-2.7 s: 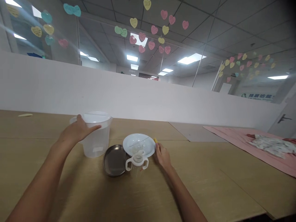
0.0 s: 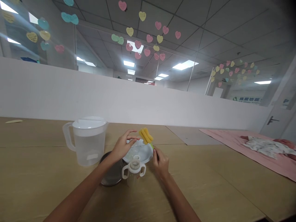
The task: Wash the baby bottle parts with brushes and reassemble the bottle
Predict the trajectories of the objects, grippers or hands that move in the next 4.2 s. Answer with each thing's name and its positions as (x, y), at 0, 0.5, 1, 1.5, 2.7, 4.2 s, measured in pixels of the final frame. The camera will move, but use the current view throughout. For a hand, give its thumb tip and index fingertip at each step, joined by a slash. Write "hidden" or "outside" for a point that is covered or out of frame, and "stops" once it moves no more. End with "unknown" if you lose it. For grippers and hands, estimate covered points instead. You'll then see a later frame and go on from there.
yellow sponge brush with green handle: (148, 139) (146, 141) (143, 145) (145, 144) (146, 139) (137, 146)
clear straw with disc and white weight: (138, 138) (138, 139) (135, 139) (132, 139) (133, 142) (130, 130)
left hand: (138, 138)/(137, 132) (140, 138)/(137, 131) (134, 133)/(134, 130) (127, 135)/(134, 132) (136, 138)/(134, 144) (129, 130)/(132, 133)
right hand: (155, 152)/(152, 147) (154, 154)/(149, 148) (151, 155)/(147, 150) (152, 155)/(149, 151) (156, 155)/(153, 145) (150, 158)/(146, 150)

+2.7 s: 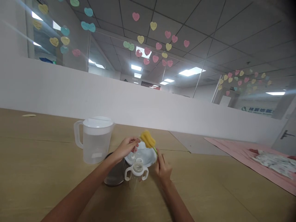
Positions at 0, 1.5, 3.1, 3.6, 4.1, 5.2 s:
yellow sponge brush with green handle: (150, 142) (141, 148) (148, 149) (149, 155) (146, 149) (146, 152)
clear straw with disc and white weight: (138, 144) (136, 132) hidden (106, 173) stops
clear plastic bottle cap: (136, 152) (136, 152) (136, 152) (138, 149) (139, 146) (137, 150)
left hand: (141, 140)/(139, 146) (135, 132)/(137, 135) unknown
right hand: (159, 159)/(157, 148) (153, 161)/(149, 153) (160, 156)/(156, 156) (163, 159)/(159, 160) (157, 157)/(155, 156) (156, 162)/(154, 159)

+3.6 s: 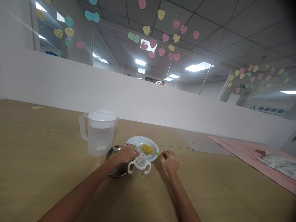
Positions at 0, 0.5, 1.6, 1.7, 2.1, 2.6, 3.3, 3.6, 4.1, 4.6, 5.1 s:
yellow sponge brush with green handle: (151, 150) (148, 144) (148, 147) (147, 147) (146, 149) (147, 144) (150, 140) stops
clear plastic bottle cap: (141, 144) (142, 141) (143, 144) (142, 144) (140, 145) (133, 136) (122, 152) stops
clear silicone nipple: hidden hidden hidden hidden hidden hidden (136, 146) (136, 146) (136, 146) (140, 134) (140, 132)
right hand: (165, 155)/(161, 156) (160, 153)/(157, 152) (158, 157)/(156, 154) (158, 157)/(156, 154) (159, 158)/(157, 158) (160, 155)/(159, 155) (161, 154)/(160, 154) stops

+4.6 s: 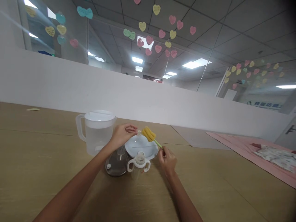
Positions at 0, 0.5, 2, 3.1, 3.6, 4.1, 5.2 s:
yellow sponge brush with green handle: (152, 137) (150, 138) (141, 148) (147, 147) (148, 150) (148, 152) (153, 140)
clear silicone nipple: (139, 133) (138, 131) (135, 137) (119, 160) (118, 162) stops
white bottle collar ring: (141, 153) (141, 153) (141, 153) (141, 153) (141, 153) (141, 154) (141, 138)
left hand: (139, 133)/(137, 130) (137, 131)/(136, 129) (139, 133)/(141, 133) (117, 154)/(125, 154) (125, 151)/(128, 149) (138, 153)/(137, 152) (140, 142)/(140, 138)
right hand: (162, 150)/(160, 151) (160, 150)/(159, 151) (155, 155)/(154, 154) (163, 150)/(159, 150) (163, 152)/(160, 153) (163, 151)/(160, 154) (163, 145)/(164, 152)

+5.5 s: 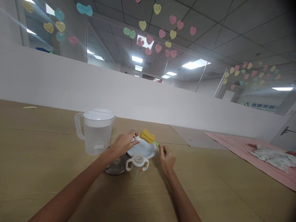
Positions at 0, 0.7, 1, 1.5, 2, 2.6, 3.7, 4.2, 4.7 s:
yellow sponge brush with green handle: (151, 139) (144, 146) (146, 143) (146, 142) (146, 142) (147, 140) stops
white bottle collar ring: (137, 139) (140, 135) (138, 134) (135, 136) (134, 134) (121, 153) (119, 160) hidden hidden
left hand: (139, 141)/(138, 137) (141, 140)/(138, 137) (139, 140)/(136, 137) (134, 141)/(136, 139) (133, 141)/(132, 138) (115, 160)/(120, 154) (119, 168)/(118, 159) (127, 168)/(134, 152) (143, 173)/(141, 163)
right hand: (162, 146)/(162, 153) (155, 150)/(158, 157) (158, 148)/(160, 155) stops

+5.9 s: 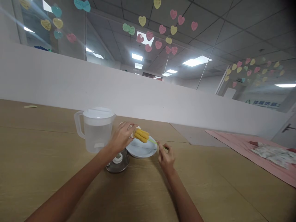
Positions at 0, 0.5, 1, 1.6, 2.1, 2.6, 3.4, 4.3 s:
yellow sponge brush with green handle: (146, 138) (144, 138) (142, 142) (161, 131) (158, 144) (156, 143) (156, 143) hidden
clear baby bottle with white handles: (129, 131) (129, 132) (132, 136) (121, 127) (130, 136) (148, 162) (143, 164) (141, 164)
thin wire straw brush: (145, 147) (145, 147) (145, 147) (145, 147) (145, 147) (145, 145) (147, 142) (142, 133)
left hand: (132, 136)/(139, 128) (132, 136)/(139, 129) (137, 141)/(144, 137) (126, 132)/(133, 129) (134, 139)/(140, 132) (152, 170)/(155, 141) (146, 170)/(150, 150) (114, 155)/(113, 154)
right hand: (163, 151)/(157, 143) (163, 151)/(157, 142) (157, 153)/(150, 144) (173, 146)/(170, 141) (165, 155)/(162, 150) (163, 152)/(162, 148) (152, 138)/(153, 144) (146, 123)/(145, 132)

